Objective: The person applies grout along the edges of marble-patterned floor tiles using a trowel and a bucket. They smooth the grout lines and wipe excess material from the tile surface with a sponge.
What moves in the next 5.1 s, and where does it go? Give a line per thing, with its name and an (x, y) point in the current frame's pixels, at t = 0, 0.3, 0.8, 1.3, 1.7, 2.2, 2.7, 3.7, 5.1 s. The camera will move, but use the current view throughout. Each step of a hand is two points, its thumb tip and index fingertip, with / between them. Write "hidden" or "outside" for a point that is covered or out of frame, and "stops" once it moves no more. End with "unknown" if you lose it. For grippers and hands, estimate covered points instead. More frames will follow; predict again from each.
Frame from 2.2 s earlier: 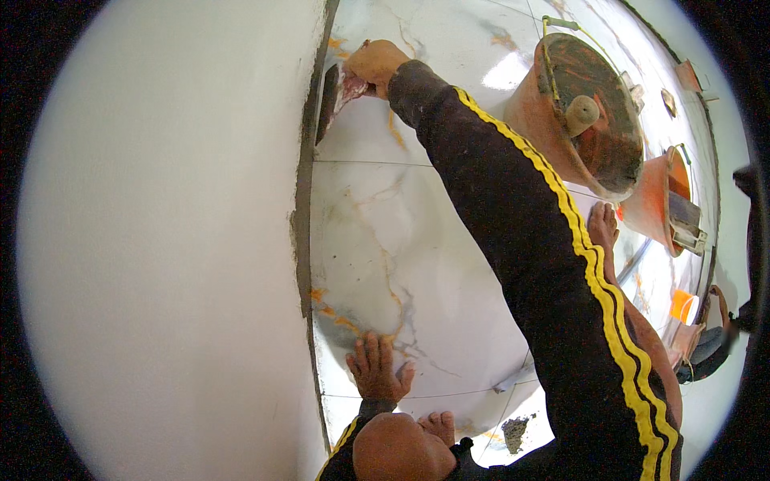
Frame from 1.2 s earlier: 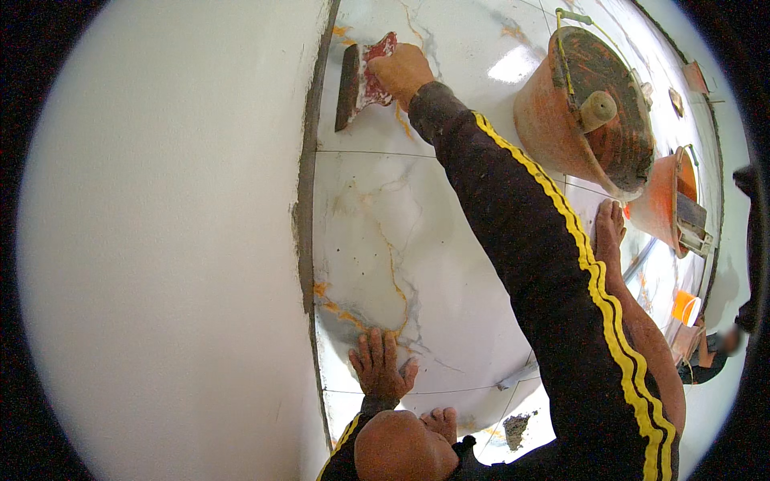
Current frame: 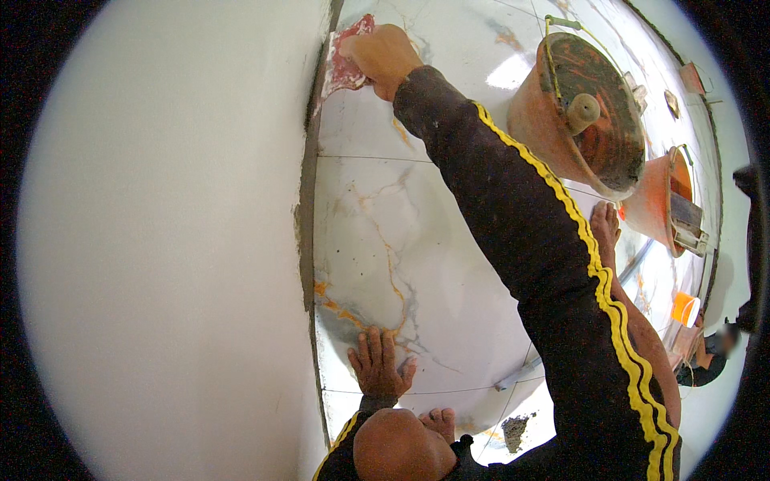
wide red plastic scraper: (340, 65) (347, 60) (724, 290) (708, 265) (705, 257) (669, 230) (684, 237) (363, 75) (518, 55)
left hand: (414, 359)/(386, 334) (412, 358)/(385, 333) (409, 349)/(379, 323) (413, 364)/(376, 331) (407, 373)/(371, 337) (504, 430)/(460, 406) outside (562, 478)/(479, 470) (577, 474)/(497, 465)
right hand: (368, 69)/(351, 60) (388, 73)/(372, 59) unknown

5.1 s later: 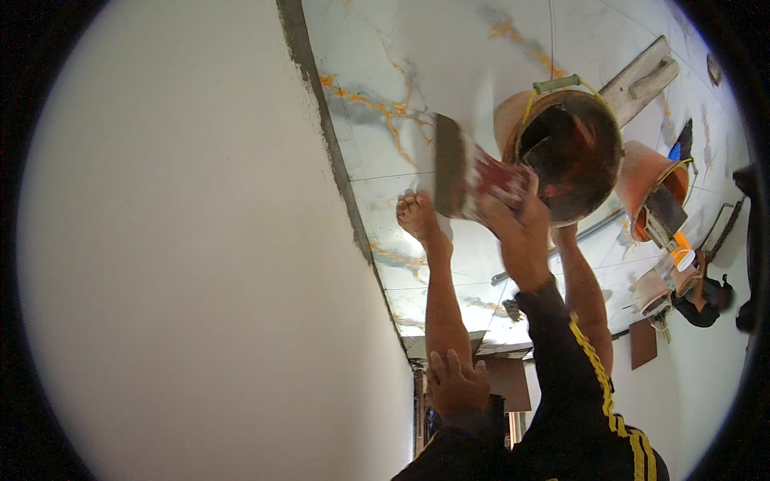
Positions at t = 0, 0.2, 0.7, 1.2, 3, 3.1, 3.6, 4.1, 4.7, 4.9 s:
wide red plastic scraper: (476, 177) (514, 189) (358, 128) (373, 100) (441, 205) (547, 218) (608, 198) (646, 199) stops
wooden-handled metal trowel: (525, 154) (525, 154) (525, 154) (525, 154) (525, 154) (525, 154) (525, 154) (535, 182) (532, 170) (522, 178)
left hand: (480, 368)/(450, 353) (482, 364)/(451, 351) (477, 360)/(452, 354) (481, 368)/(450, 353) (476, 365)/(448, 351) (472, 359)/(441, 347) (506, 228)/(465, 210) (512, 200)/(488, 193) (515, 201)/(495, 176) (508, 209)/(496, 189)
right hand: (488, 201)/(488, 177) (521, 211)/(520, 191) (372, 138)/(377, 124) (371, 109)/(378, 98) (447, 212)/(443, 194) (553, 239)/(551, 223) (619, 222)/(614, 205) (651, 220)/(647, 207) stops

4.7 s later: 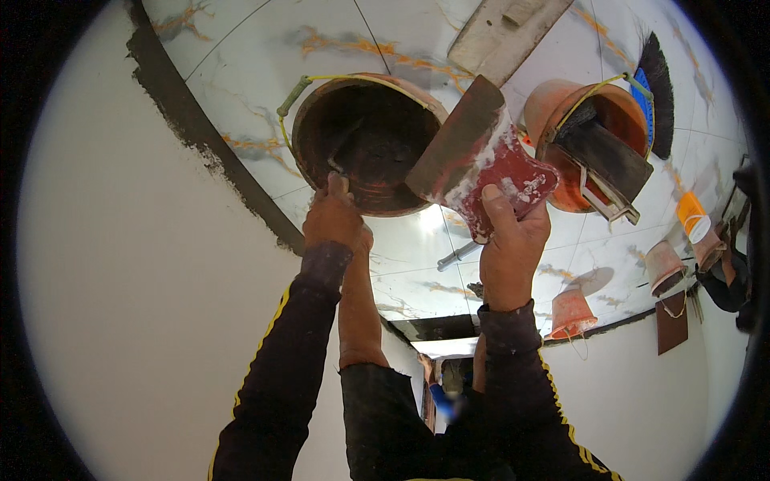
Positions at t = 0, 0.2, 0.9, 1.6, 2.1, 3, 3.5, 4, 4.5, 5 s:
wide red plastic scraper: (481, 164) (474, 164) (415, 184) (398, 191) (398, 191) (374, 214) (266, 189) (254, 167) (261, 167) (262, 164)
wooden-handled metal trowel: (339, 172) (346, 179) (340, 222) (348, 243) (350, 245) (354, 169) stops
left hand: (350, 200)/(333, 181) (362, 206)/(350, 189) (349, 270)/(335, 239) (360, 285)/(337, 241) (362, 281)/(338, 238) (345, 286)/(334, 275) (367, 350)/(355, 334) (367, 350)/(359, 334) (364, 351)/(357, 335) (354, 351)/(350, 332)
right hand: (493, 187)/(499, 169) (488, 188)/(492, 170) (430, 200)/(431, 183) (417, 201)/(421, 177) (415, 201)/(418, 180) (395, 239)/(397, 192) (272, 192)/(277, 182) (258, 170)/(261, 157) (268, 172)/(272, 162) (267, 167)/(269, 158)

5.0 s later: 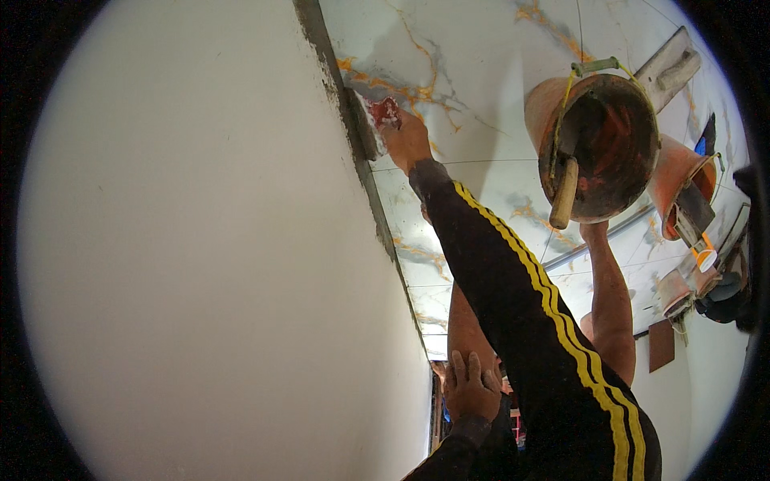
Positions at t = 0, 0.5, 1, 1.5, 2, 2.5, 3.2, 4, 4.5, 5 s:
wide red plastic scraper: (372, 120) (393, 168) (363, 99) (372, 97) (364, 96) (369, 91) (349, 91) (348, 87) (360, 98) (372, 105)
left hand: (470, 374)/(467, 352) (488, 371)/(473, 353) stops
right hand: (381, 126)/(382, 115) (403, 165)/(405, 150) (371, 110)/(376, 96) (377, 111)/(380, 95) (374, 100)/(377, 86) (380, 99)/(383, 86) (360, 104)/(363, 93) (357, 99)/(360, 88) (368, 106)/(370, 97) (375, 121)/(379, 108)

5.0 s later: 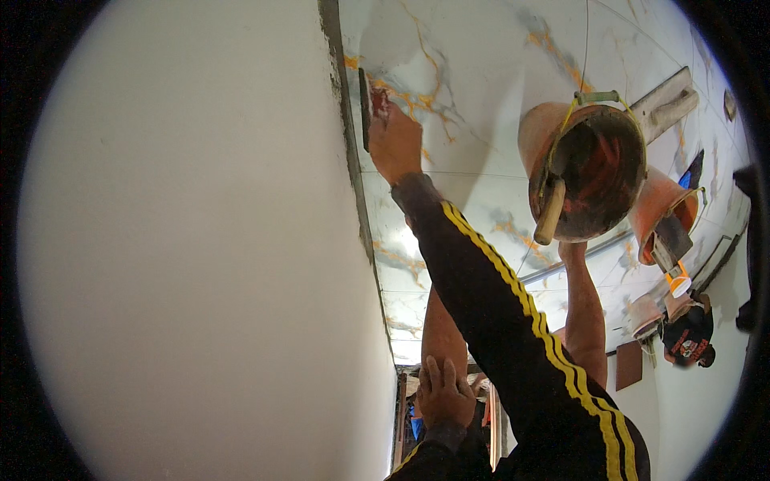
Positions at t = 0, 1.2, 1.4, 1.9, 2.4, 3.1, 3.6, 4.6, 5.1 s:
wide red plastic scraper: (373, 106) (371, 120) (371, 104) (361, 72) (384, 65) (359, 114) (375, 83) (371, 155) (362, 67)
right hand: (374, 122)/(379, 109) (376, 132)/(378, 125) (380, 108)/(381, 102) (366, 81)/(372, 76) (388, 79)/(392, 69) (378, 131)/(371, 122) (379, 94)/(389, 90) (380, 153)/(378, 149) (380, 76)/(368, 58)

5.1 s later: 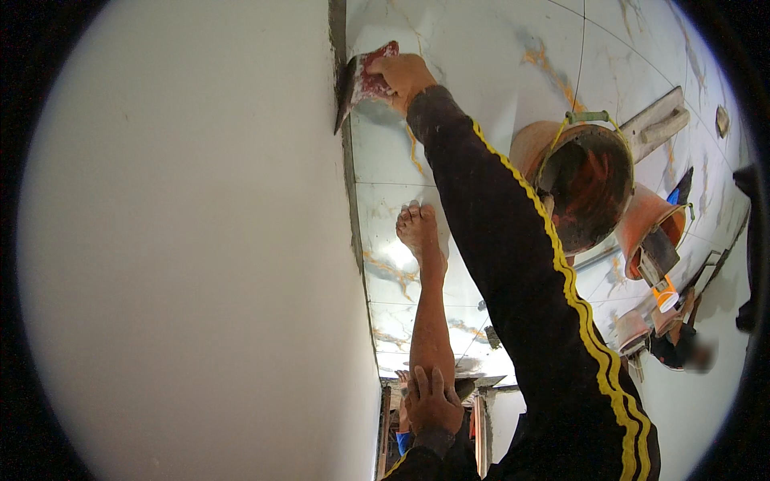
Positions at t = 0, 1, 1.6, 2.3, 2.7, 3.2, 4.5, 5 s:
wide red plastic scraper: (363, 79) (385, 87) (367, 76) (359, 79) (359, 55) (370, 103) (383, 61) (378, 79)
right hand: (380, 88)/(370, 71) (384, 99)/(388, 92) (372, 78)/(378, 75) (363, 87)/(366, 85) (359, 70)/(365, 68) (379, 101)/(384, 99) (388, 66)/(396, 61) (381, 83)/(393, 72)

